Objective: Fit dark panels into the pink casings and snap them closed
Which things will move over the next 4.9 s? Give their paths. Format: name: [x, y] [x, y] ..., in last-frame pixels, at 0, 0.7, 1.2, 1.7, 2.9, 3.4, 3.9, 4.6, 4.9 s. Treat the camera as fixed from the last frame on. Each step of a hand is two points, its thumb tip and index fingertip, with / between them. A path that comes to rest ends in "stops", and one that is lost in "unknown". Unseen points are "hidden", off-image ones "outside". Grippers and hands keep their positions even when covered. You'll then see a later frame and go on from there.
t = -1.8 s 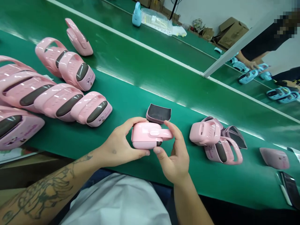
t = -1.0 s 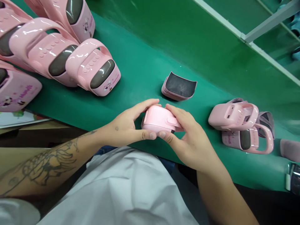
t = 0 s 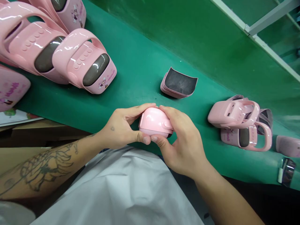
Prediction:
pink casing with handle: [156, 122] hidden hidden hidden [241, 2] hidden hidden hidden hidden
pink casing with handle: hidden hidden hidden hidden outside hidden hidden [191, 18] outside
dark panel with pink rim: [180, 83] [180, 83] [180, 83] [180, 83] [180, 83] [179, 78] [215, 54] [242, 17] outside
left hand: [155, 141]/[156, 105] [133, 80]/[150, 85] [144, 71]/[168, 94] [155, 48]/[176, 71] outside unknown
right hand: [150, 134]/[156, 109] [140, 133]/[167, 100] [136, 132]/[193, 105] [153, 123]/[217, 102] [216, 20]/[223, 22] [194, 77]/[192, 83] [229, 62]/[222, 70] [234, 21]/[211, 35] [195, 59]/outside

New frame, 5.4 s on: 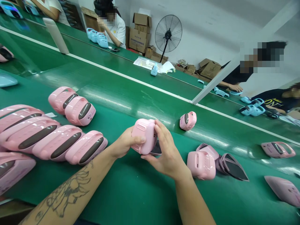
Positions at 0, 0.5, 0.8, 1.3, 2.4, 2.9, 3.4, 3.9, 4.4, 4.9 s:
pink casing with handle: [143, 136] [145, 137] [146, 137] [145, 139] [141, 139] [141, 140] [137, 131] [148, 157] [140, 179] [138, 186]
dark panel with pink rim: [149, 138] [150, 140] [151, 141] [149, 143] [142, 144] [142, 145] [137, 136] [141, 172] [132, 195] hidden
left hand: [147, 139]/[153, 129] [149, 140]/[156, 125] [151, 143]/[156, 125] [151, 142]/[156, 130] [152, 141]/[148, 124] [152, 142]/[148, 124] [134, 137]/[142, 114] [143, 168]/[145, 135] [134, 192]/[142, 160] [134, 198]/[140, 164]
right hand: [144, 153]/[156, 125] [144, 153]/[158, 125] [145, 154]/[157, 126] [141, 160]/[156, 125] [141, 159]/[151, 129] [140, 161]/[152, 130] [158, 144]/[164, 123] [159, 165]/[157, 144] [146, 190]/[149, 165] [150, 190]/[155, 167]

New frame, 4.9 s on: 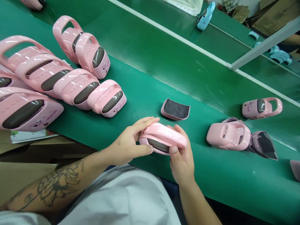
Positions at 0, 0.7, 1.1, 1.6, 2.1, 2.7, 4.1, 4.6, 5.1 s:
pink casing with handle: [162, 139] [167, 145] [170, 146] [172, 147] [174, 147] [174, 150] [172, 152] [173, 147] [176, 147]
left hand: [155, 148]/[160, 121] [160, 155]/[165, 133] [159, 156]/[170, 138] [162, 158]/[175, 139] [164, 157]/[180, 140] [166, 158]/[175, 127] [166, 163]/[175, 134] [164, 156]/[175, 127] [173, 140]/[175, 127]
right hand: [170, 145]/[175, 127] [168, 158]/[177, 145] [164, 160]/[177, 151] [166, 160]/[181, 154] [169, 159]/[184, 155] [170, 164]/[186, 155] [172, 165]/[182, 153] [170, 162]/[182, 152] [171, 159]/[184, 151]

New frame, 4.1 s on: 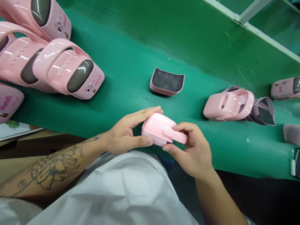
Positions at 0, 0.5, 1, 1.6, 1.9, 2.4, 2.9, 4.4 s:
pink casing with handle: [162, 130] [164, 123] [167, 124] [167, 129] [169, 130] [159, 119] [148, 133] [193, 46]
left hand: [154, 143]/[164, 109] [151, 136]/[162, 101] [158, 116]/[164, 102] [152, 102]/[168, 106] [149, 97]/[170, 118] [122, 84]/[146, 97] [115, 107]/[140, 105] [169, 44]/[155, 17]
right hand: [163, 144]/[173, 131] [158, 142]/[172, 129] [159, 138]/[174, 128] [152, 143]/[173, 128] [155, 142]/[172, 133] [144, 144]/[176, 109] [141, 139]/[160, 109] [197, 61]/[205, 49]

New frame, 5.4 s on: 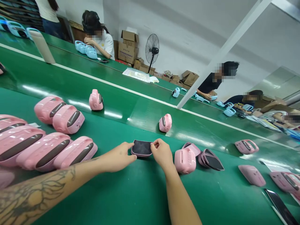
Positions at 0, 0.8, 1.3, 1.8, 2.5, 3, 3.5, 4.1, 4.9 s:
pink casing with handle: [96, 101] [96, 101] [96, 101] [110, 110] [140, 131] [142, 134] [131, 140] [131, 140] [127, 141]
dark panel with pink rim: [142, 148] [142, 131] [160, 126] [163, 125] [150, 133] [151, 136] [135, 143] [135, 143] [133, 145]
left hand: [137, 154]/[136, 146] [137, 142]/[140, 125] [121, 113]/[119, 109] unknown
right hand: [152, 144]/[152, 148] [154, 128]/[145, 131] [175, 124]/[156, 121] [177, 124]/[162, 119] [149, 132]/[144, 125] [155, 129]/[141, 130] [129, 164]/[142, 129] [131, 161]/[140, 130] [132, 160]/[138, 132]

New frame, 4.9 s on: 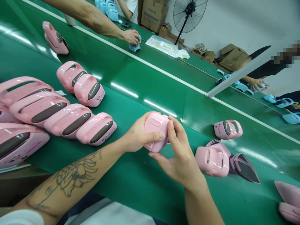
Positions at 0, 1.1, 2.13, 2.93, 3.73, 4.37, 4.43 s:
pink casing with handle: [156, 131] [170, 127] [165, 125] [181, 121] [186, 110] [192, 108] [193, 108]
dark panel with pink rim: [162, 137] [161, 135] [158, 137] [169, 133] [178, 117] hidden hidden
left hand: [167, 134]/[162, 117] [164, 132]/[162, 105] [137, 92]/[152, 109] [149, 88]/[161, 106] [173, 113]/[174, 96] [158, 117]/[159, 118] [158, 120]/[159, 120]
right hand: [153, 149]/[171, 119] [175, 130]/[172, 115] [185, 132]/[173, 112] [221, 129]/[183, 111] [190, 114]/[178, 108] [190, 108]/[198, 109] [191, 109]/[197, 110]

